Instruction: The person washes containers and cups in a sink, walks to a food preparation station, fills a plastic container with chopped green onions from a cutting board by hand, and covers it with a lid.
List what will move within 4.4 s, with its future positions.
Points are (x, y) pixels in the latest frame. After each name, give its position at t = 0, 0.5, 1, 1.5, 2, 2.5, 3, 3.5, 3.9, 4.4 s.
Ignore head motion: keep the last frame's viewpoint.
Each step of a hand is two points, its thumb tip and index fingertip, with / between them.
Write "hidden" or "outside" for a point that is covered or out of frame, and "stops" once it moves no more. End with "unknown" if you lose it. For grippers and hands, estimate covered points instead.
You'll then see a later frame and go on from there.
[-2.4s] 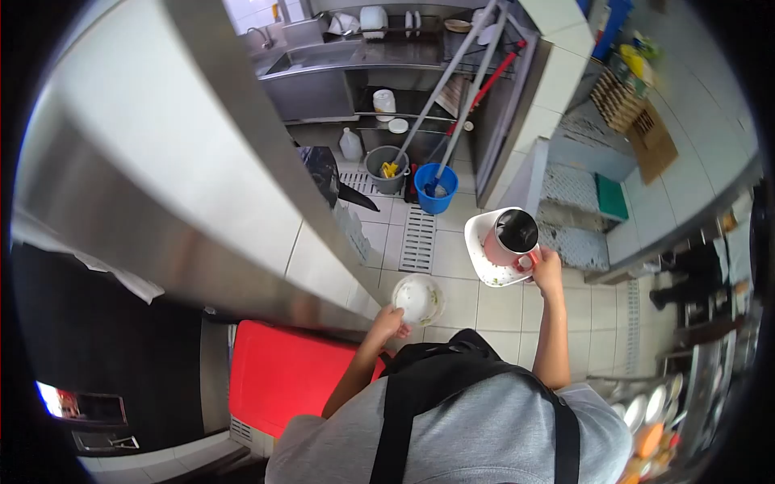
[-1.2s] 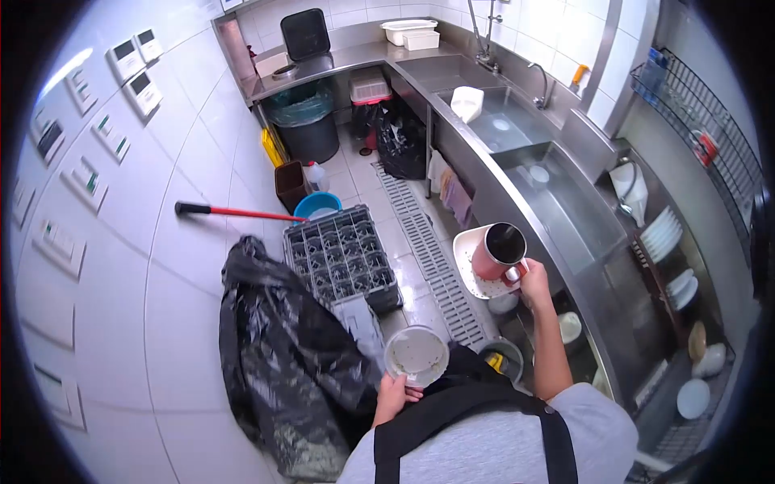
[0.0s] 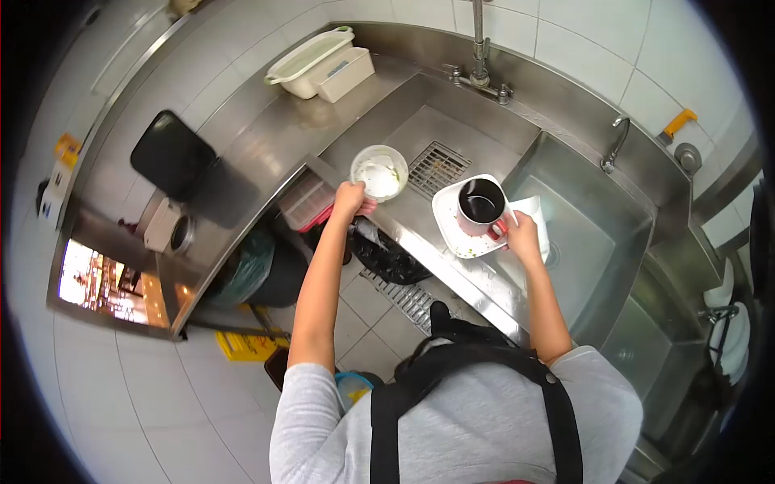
clear plastic container with label: (379, 173) (395, 174) (396, 164) stops
white square bowl: (466, 220) (437, 161) (444, 184) (478, 173) stops
red metal mug: (481, 207) (442, 148) (436, 152) (436, 125) (452, 154) (453, 170) (449, 168) (460, 167) (423, 153) (430, 166)
crumpled white tissue: (379, 178) (395, 177) (398, 167) (398, 167) (398, 167) (398, 167) (398, 167) (398, 167) (398, 167) hidden
left hand: (361, 184)/(367, 196) (384, 160)/(376, 169) (421, 161)/(449, 144) (430, 136)/(441, 116) (442, 164)/(456, 145) (459, 166)/(465, 156) (460, 152)/(463, 164) (446, 177)/(461, 155) (422, 161)/(430, 132) (399, 159)/(399, 155)
right hand: (503, 216)/(501, 221) (455, 157)/(455, 162) (449, 181)/(454, 184) (462, 132)/(490, 129) (512, 215)/(512, 221) (522, 193)/(530, 205) (497, 150)/(498, 159) (475, 154)/(468, 159) (430, 154)/(432, 166) (401, 159)/(404, 162)

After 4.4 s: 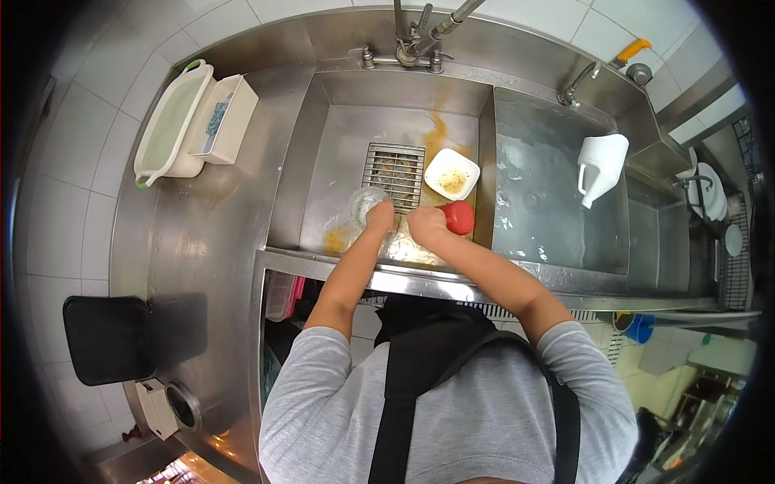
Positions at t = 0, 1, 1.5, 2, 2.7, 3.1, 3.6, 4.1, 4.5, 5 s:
clear plastic container with label: (367, 204) (427, 206) (441, 214) (426, 212) (409, 194) (390, 168) (434, 186) (466, 186) (546, 203) (593, 286)
red metal mug: (457, 218) (459, 250) (478, 263) (464, 263) (458, 230) (586, 193) (712, 288) hidden hidden hidden
crumpled white tissue: hidden hidden (417, 230) (361, 464) hidden hidden hidden hidden hidden hidden
left hand: (390, 214)/(385, 206) (432, 220)/(432, 207) (395, 306)/(393, 303) (363, 480)/(359, 481) (402, 240)/(398, 231) (412, 196)/(402, 189) (500, 222)/(495, 218) (552, 210)/(546, 211) (631, 230)/(630, 232) (663, 305)/(667, 307)
right hand: (416, 225)/(419, 225) (442, 223)/(447, 223) (452, 246)/(455, 249) (440, 244)/(442, 248) (438, 190)/(444, 210) (620, 190)/(614, 207) (704, 299)/(704, 300) unknown

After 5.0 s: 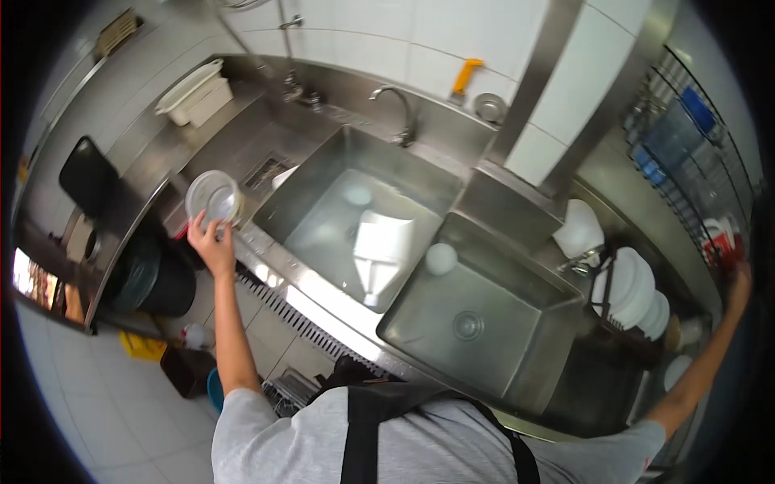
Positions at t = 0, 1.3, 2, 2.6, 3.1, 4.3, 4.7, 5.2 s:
clear plastic container with label: (214, 200) (230, 170) (215, 149) (185, 146) (184, 149) (196, 143) (195, 137) (188, 139)
blue sponge: hidden hidden hidden (170, 98) (178, 80) (199, 143) (196, 134) (184, 143)
left hand: (226, 226)/(220, 222) (223, 184)/(224, 177) (207, 160)/(210, 156) (183, 140)/(188, 145) (185, 142)/(187, 146) (195, 130)/(206, 133) (190, 130)/(200, 134) (181, 132)/(194, 124)
right hand: (739, 266)/(738, 259) (305, 198)/(315, 206) (241, 149)/(239, 152) (172, 93)/(177, 86) (181, 82)/(183, 80) (185, 152)/(191, 142) (188, 135)/(195, 131) (185, 133)/(191, 132)

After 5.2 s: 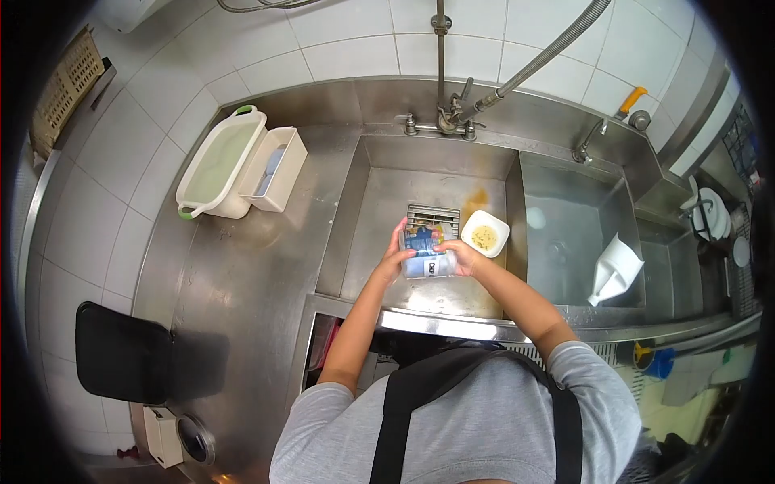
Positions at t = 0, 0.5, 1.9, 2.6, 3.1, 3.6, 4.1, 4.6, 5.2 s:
clear plastic container with label: (427, 254) (416, 268) (424, 229) (523, 224) (603, 215) (603, 237) (665, 211) (689, 263) (696, 263)
left hand: (410, 248)/(404, 221) (402, 271)/(391, 240) (403, 223)/(406, 221) (511, 208)/(511, 205) (602, 212)/(604, 189) (605, 246)/(610, 228) (670, 210)/(673, 186) (696, 250)/(689, 236) (700, 267)/(700, 251)
right hand: (433, 248)/(424, 240) (416, 243)/(414, 252) (584, 225)/(582, 229) (582, 235)/(584, 238) (604, 248)/(601, 248) (660, 278)/(657, 274) (694, 349)/(692, 345) (701, 353)/(698, 350) (715, 353)/(712, 352)

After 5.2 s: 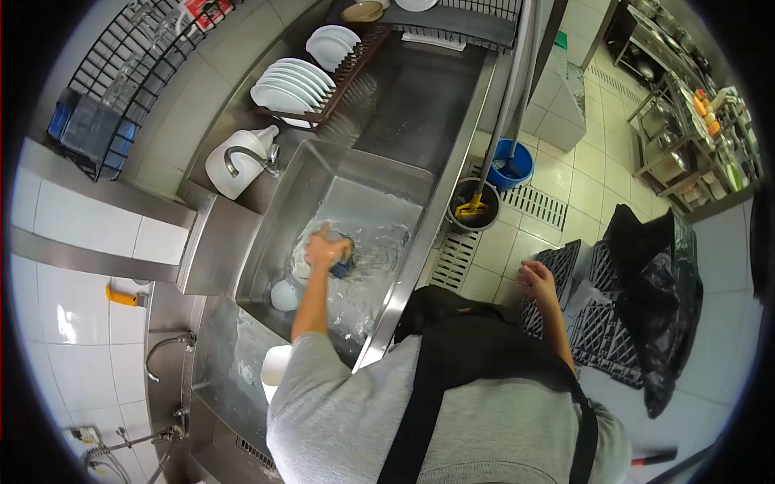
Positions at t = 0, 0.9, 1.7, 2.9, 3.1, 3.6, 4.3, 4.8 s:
clear plastic container with label: (335, 255) (385, 103) (639, 24) (691, 90) (677, 82) (683, 91) (685, 106) (687, 98)
left hand: (345, 246)/(325, 226) (394, 113)/(374, 72) (636, 27)/(638, 15) (690, 83)/(688, 88) (681, 84)/(672, 73) (685, 93)/(676, 80) (687, 103)/(680, 100) (689, 98)/(682, 91)
right hand: (526, 269)/(522, 267) (612, 148)/(609, 149) (659, 120)/(659, 123) (705, 98)/(704, 98) (721, 126)/(720, 129) unknown

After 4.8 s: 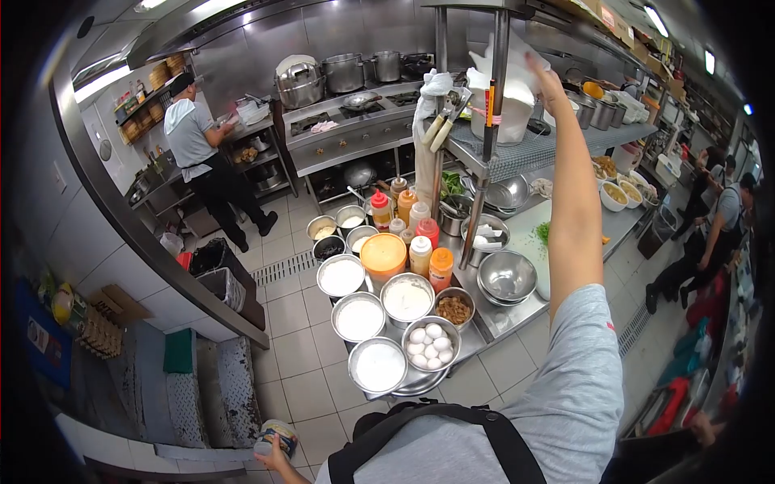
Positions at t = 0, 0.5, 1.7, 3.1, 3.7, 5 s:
clear plastic container with label: (275, 442) (275, 448) (279, 413) (220, 391) (211, 315) (179, 243)
white paper towel: (518, 60) (521, 67) (280, 414) (216, 392) (210, 321) (155, 220)
left hand: (276, 437)/(251, 453) (275, 445)/(253, 459) (245, 404)/(275, 404) (198, 393)/(213, 387) (193, 305)/(210, 311) (170, 245)/(178, 240)
right hand: (522, 62)/(524, 61) (545, 62)/(546, 64) (304, 454)/(275, 426) (208, 379)/(211, 387) (205, 299)/(201, 310) (180, 217)/(184, 211)

